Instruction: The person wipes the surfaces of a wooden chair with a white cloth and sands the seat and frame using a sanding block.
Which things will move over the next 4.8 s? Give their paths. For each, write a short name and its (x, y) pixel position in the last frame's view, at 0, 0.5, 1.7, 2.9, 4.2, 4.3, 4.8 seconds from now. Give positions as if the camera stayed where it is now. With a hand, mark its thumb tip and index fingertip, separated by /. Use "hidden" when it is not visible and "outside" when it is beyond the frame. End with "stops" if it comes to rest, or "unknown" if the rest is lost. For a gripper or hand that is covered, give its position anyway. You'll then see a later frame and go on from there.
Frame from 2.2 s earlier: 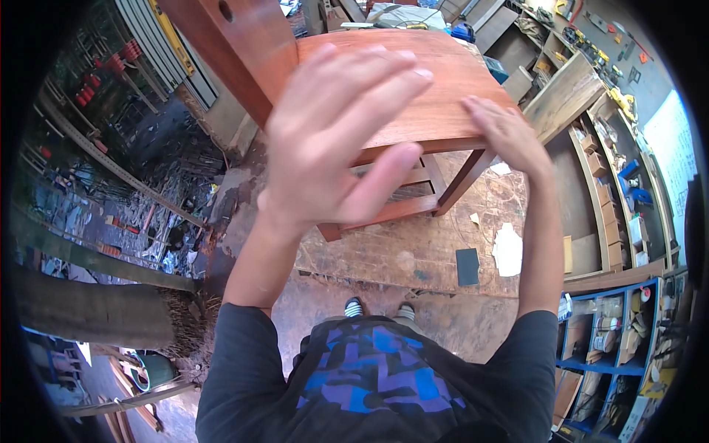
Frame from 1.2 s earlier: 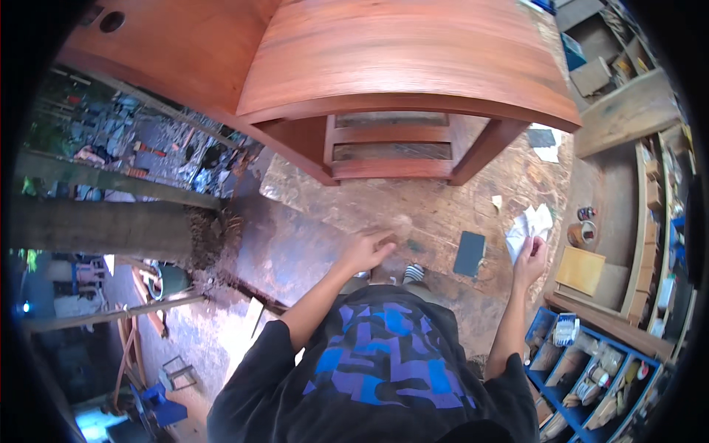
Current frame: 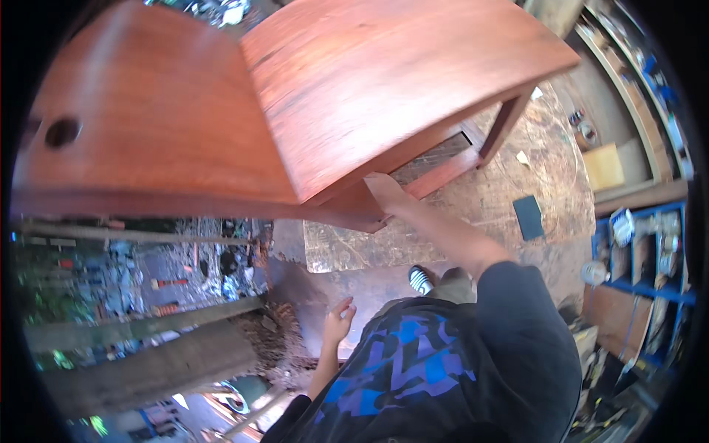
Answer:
white cloth: hidden hidden (456, 210) (563, 198) stops
dark sanding block: (528, 217) (528, 217) (528, 217) (518, 228) (412, 198) (404, 196) (421, 181)
left hand: (354, 307)/(350, 298) (334, 322)/(332, 319) (395, 301)/(389, 294) (503, 228)/(500, 220) (377, 313)/(374, 306) (386, 309)/(384, 301) (391, 313)/(390, 303)
right hand: (356, 193)/(349, 182) (352, 142)/(351, 139) (469, 203)/(462, 198) (528, 224)/(509, 239) (441, 198)/(432, 177) (416, 215)/(401, 198) (433, 206)/(420, 185)

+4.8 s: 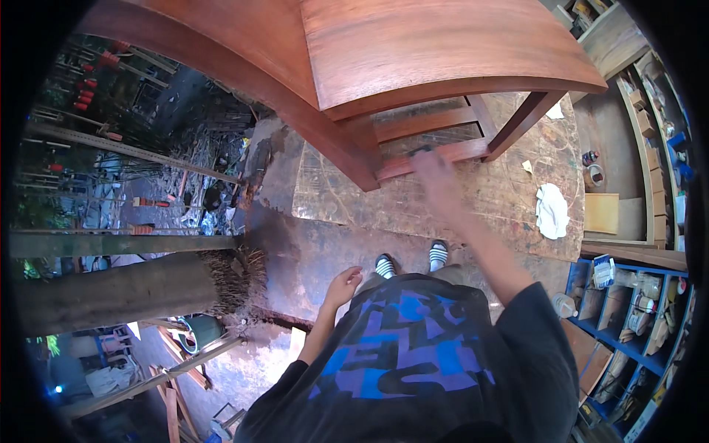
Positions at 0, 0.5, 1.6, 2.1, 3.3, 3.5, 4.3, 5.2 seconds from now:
dark sanding block: (422, 154) (439, 153) (430, 151) (398, 167) (454, 114) (461, 119) (454, 119) (411, 135)
left hand: (360, 278)/(361, 268) (366, 273)/(366, 264) (373, 263)/(373, 252) (364, 266)/(365, 257) (368, 288)/(367, 279) (364, 293)/(364, 284) (355, 292)/(357, 285) (356, 225)/(355, 219)
right hand: (427, 181)/(419, 157) (423, 176)/(418, 152) (422, 171)/(423, 148) (408, 176)/(403, 154) (455, 134)/(451, 107) (451, 138)/(452, 112) (445, 126)/(451, 106) (406, 146)/(407, 124)

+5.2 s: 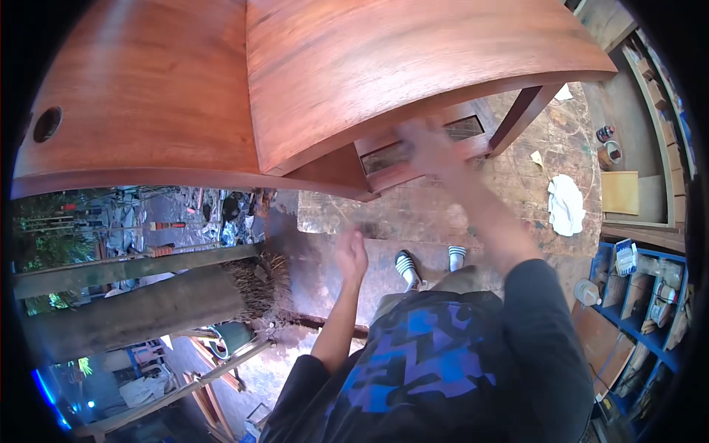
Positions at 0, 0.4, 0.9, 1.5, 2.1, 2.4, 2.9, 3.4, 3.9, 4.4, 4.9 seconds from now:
dark sanding block: (408, 137) (428, 127) (451, 116) (381, 132) (452, 68) (430, 76) (394, 91) (390, 94) (386, 96) hidden hidden
left hand: (360, 236)/(359, 229) (347, 194)/(333, 185) (354, 195)/(342, 185) (350, 196)/(341, 187) (354, 190)/(344, 182) (354, 192)/(345, 183) (347, 200)/(338, 193) (360, 181)/(351, 174) (351, 194)/(343, 188) (342, 203)/(335, 198) (345, 199)/(337, 194)
right hand: (403, 150)/(403, 126) (412, 145)/(413, 118) (443, 120)/(449, 102) (379, 158)/(368, 136) (443, 81)/(450, 59) (372, 119)/(365, 100) (395, 102)/(395, 91) (380, 102)/(372, 88) (390, 114)/(384, 98) (410, 102)/(404, 88) (394, 90)/(391, 81)

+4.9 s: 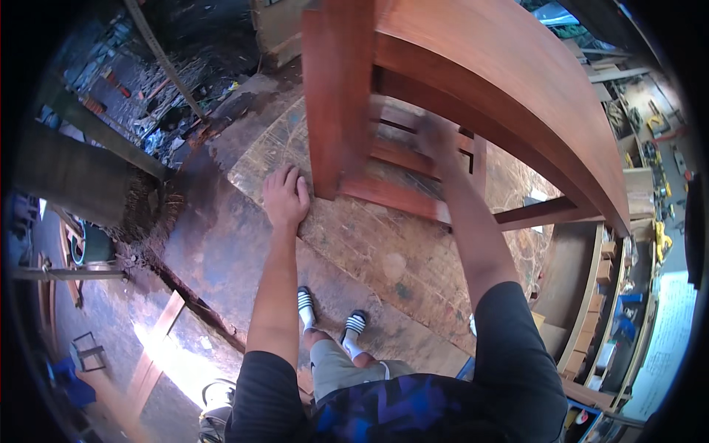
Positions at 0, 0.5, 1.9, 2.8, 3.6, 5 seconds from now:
dark sanding block: hidden hidden (424, 91) hidden hidden (485, 140)
left hand: (301, 180)/(297, 169) (307, 179)/(301, 169) (307, 177)/(304, 164) (332, 169)/(340, 156) (329, 264)/(330, 256) (455, 201)/(460, 182)
right hand: (419, 121)/(421, 113) (459, 119)/(461, 114) (412, 94)/(412, 83) (407, 103)/(403, 86) (406, 111)/(418, 99) (483, 164)/(480, 142)

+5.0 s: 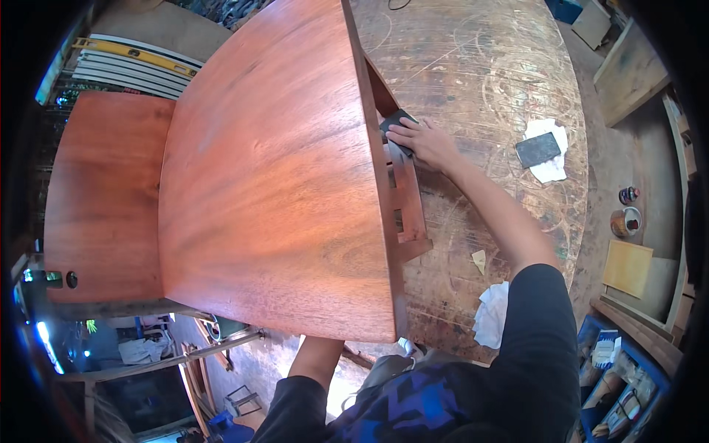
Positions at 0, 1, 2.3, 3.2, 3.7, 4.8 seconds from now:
dark sanding block: (398, 127) (471, 268) (421, 223) (418, 196) (431, 205) (412, 286)
reddish wooden chair: (271, 183) (238, 236) (293, 414) stops
left hand: (380, 225)/(379, 202) (335, 285)/(361, 257) (229, 404)/(212, 365) (228, 391)/(213, 357) (229, 388)/(213, 359) (223, 384)/(215, 352)
right hand: (414, 152)/(392, 135) (471, 285)/(466, 264) (438, 256)/(413, 239) (447, 220)/(417, 199) (442, 238)/(423, 213) (425, 304)/(401, 294)

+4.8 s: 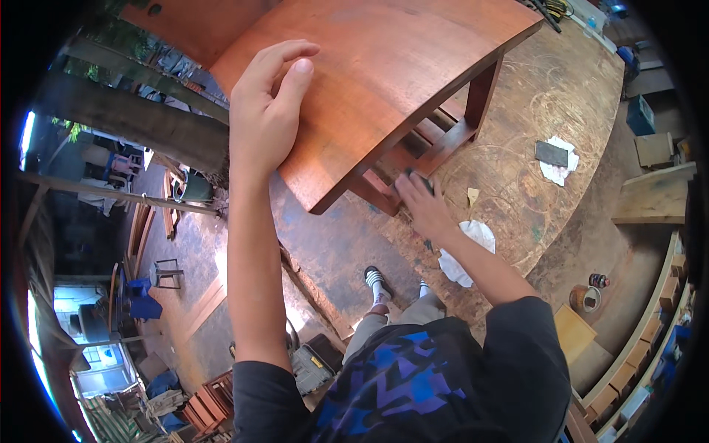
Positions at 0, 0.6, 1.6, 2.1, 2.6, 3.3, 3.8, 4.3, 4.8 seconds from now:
white cloth: (468, 251) (468, 251) (468, 251) (468, 251) (468, 251) (454, 234) (446, 140) (454, 135) (429, 152)
dark sanding block: (413, 184) (409, 185) (432, 162) (421, 184) (441, 188) (512, 207) (512, 207) (512, 207) hidden
left hand: (303, 62)/(311, 49) (302, 61)/(309, 47) (307, 57)/(315, 45) (302, 58)/(311, 47) (294, 53)/(309, 43) (296, 55)/(306, 44) (300, 57)/(315, 48) (188, 86)/(205, 56) (334, 179)/(342, 171)
right hand: (415, 205)/(402, 183) (425, 192)/(412, 169) (433, 180)/(427, 157) (422, 206)/(412, 176) (426, 192)/(449, 181) (454, 239)/(456, 230) (446, 148)/(448, 133) (448, 137)/(454, 120) (435, 154)/(442, 141)

